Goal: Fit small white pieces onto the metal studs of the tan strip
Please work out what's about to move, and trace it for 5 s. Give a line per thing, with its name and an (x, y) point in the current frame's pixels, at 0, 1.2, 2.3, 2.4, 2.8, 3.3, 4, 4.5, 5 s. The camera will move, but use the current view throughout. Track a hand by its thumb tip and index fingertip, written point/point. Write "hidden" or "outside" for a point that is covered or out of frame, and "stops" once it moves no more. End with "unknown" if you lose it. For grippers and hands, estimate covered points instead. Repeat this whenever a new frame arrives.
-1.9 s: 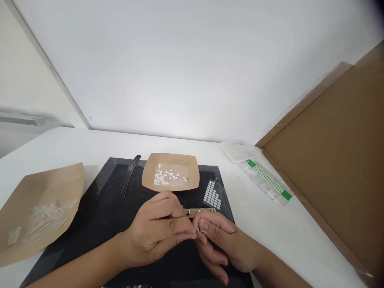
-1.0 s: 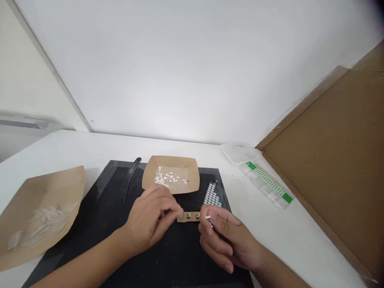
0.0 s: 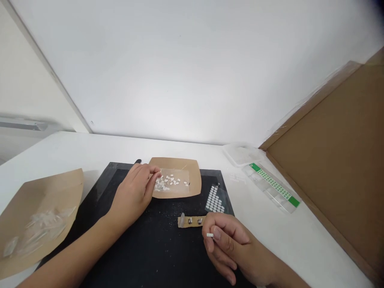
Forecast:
small metal stud: (211, 236) (211, 213) (211, 208) (211, 209) (209, 221) stops
small metal stud: hidden hidden (216, 221) (216, 221) hidden hidden hidden (218, 220) (216, 206)
left hand: (159, 174)/(160, 174) (158, 175)/(164, 168) (166, 183)/(169, 182) (171, 190)/(172, 189) (186, 239)/(189, 214) (185, 233)/(187, 213) (182, 225)/(185, 214) (182, 225)/(184, 215) (184, 231)/(185, 210)
right hand: (211, 225)/(210, 246) (212, 207)/(208, 211) (207, 207)/(207, 210) (207, 209)/(208, 212) (206, 221)/(208, 222) (209, 226)/(208, 222) (213, 224)/(213, 225) (217, 226)/(219, 221) (218, 205)/(218, 207)

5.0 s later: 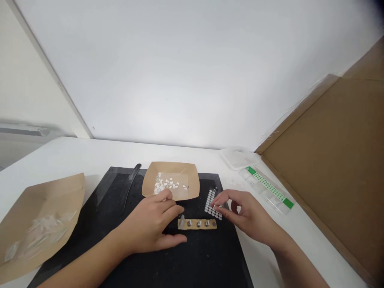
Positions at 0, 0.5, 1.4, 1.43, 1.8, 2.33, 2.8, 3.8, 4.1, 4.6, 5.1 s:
small metal stud: (214, 207) (191, 242) (194, 242) (194, 244) (200, 235) (212, 217) (212, 215) (215, 200) (214, 203) (214, 207) (216, 222)
left hand: (183, 233)/(184, 213) (189, 248)/(199, 234) (192, 251)/(192, 247) (192, 253)/(191, 248) (192, 269)/(196, 269) (187, 231)/(195, 234) (186, 231)/(181, 233) (161, 181)/(159, 184) (164, 183)/(158, 189) (160, 180)/(162, 178) (176, 207)/(180, 200)
right hand: (215, 207)/(215, 209) (194, 245)/(196, 249) (194, 243)/(194, 247) (194, 245)/(194, 248) (201, 231)/(198, 238) (211, 216)/(206, 217) (211, 215)/(206, 216) (213, 201)/(214, 201) (213, 204)/(214, 207) (212, 207)/(213, 209) (216, 224)/(217, 225)

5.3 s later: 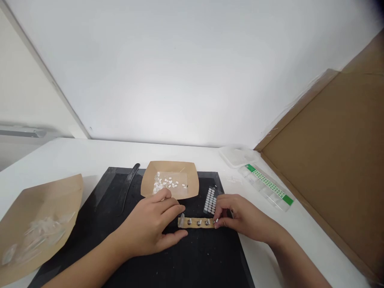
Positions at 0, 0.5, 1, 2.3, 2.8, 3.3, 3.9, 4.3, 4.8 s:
left hand: (184, 228)/(185, 210) (182, 225)/(184, 214) (180, 223)/(182, 212) (178, 224)/(181, 216) stops
right hand: (215, 224)/(216, 224) (216, 228)/(215, 224) (218, 221)/(217, 222) (214, 224)/(214, 226) (207, 226)/(206, 219) (197, 226)/(199, 220) (198, 221)/(198, 222) stops

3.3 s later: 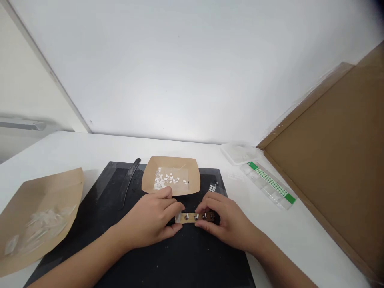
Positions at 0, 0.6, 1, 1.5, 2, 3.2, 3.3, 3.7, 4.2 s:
right hand: (198, 222)/(200, 216) (199, 217)/(199, 218) (199, 217)/(200, 217) (201, 217)/(201, 218) (201, 219)/(201, 220) (191, 219)/(189, 218) stops

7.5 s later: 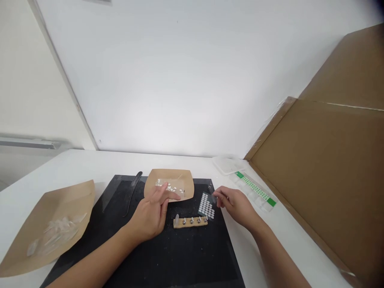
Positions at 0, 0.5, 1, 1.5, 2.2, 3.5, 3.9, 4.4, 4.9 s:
left hand: (165, 200)/(175, 184) (165, 206)/(169, 194) (162, 209)/(165, 196) (163, 208)/(169, 197) (164, 207)/(170, 196) (161, 200)/(161, 186) (162, 201)/(165, 191) stops
right hand: (217, 191)/(217, 200) (217, 213)/(212, 202) (215, 210)/(210, 205) (214, 222)/(212, 205) (215, 216)/(214, 197) (219, 212)/(215, 208) (216, 209)/(214, 211) (220, 216)/(218, 195) (218, 214)/(217, 198)

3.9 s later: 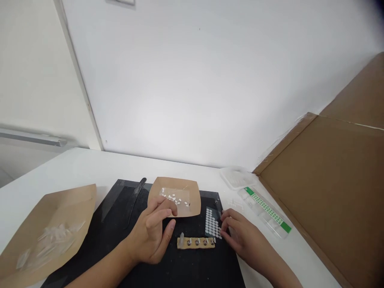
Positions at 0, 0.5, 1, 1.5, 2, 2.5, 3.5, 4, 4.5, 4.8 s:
clear sheet of white adhesive tabs: (213, 224) (213, 218) (213, 218) (217, 214) (196, 232) (183, 228) (187, 225) (188, 232) (210, 209) (261, 215)
left hand: (168, 219)/(173, 211) (167, 219)/(173, 211) (167, 220)/(172, 211) (168, 222)/(176, 220) (184, 239)/(182, 213) (180, 223)/(176, 205) (185, 229)/(193, 226) (184, 226)/(192, 225) (179, 218)/(186, 219) (183, 224)/(191, 224)
right hand: (223, 230)/(221, 231) (227, 238)/(225, 212) (224, 235)/(224, 215) (224, 213)/(228, 216) (208, 226)/(209, 236) (193, 224)/(192, 229) (196, 231)/(194, 239) (197, 230)/(195, 241) (226, 206)/(223, 213) (252, 202)/(267, 219)

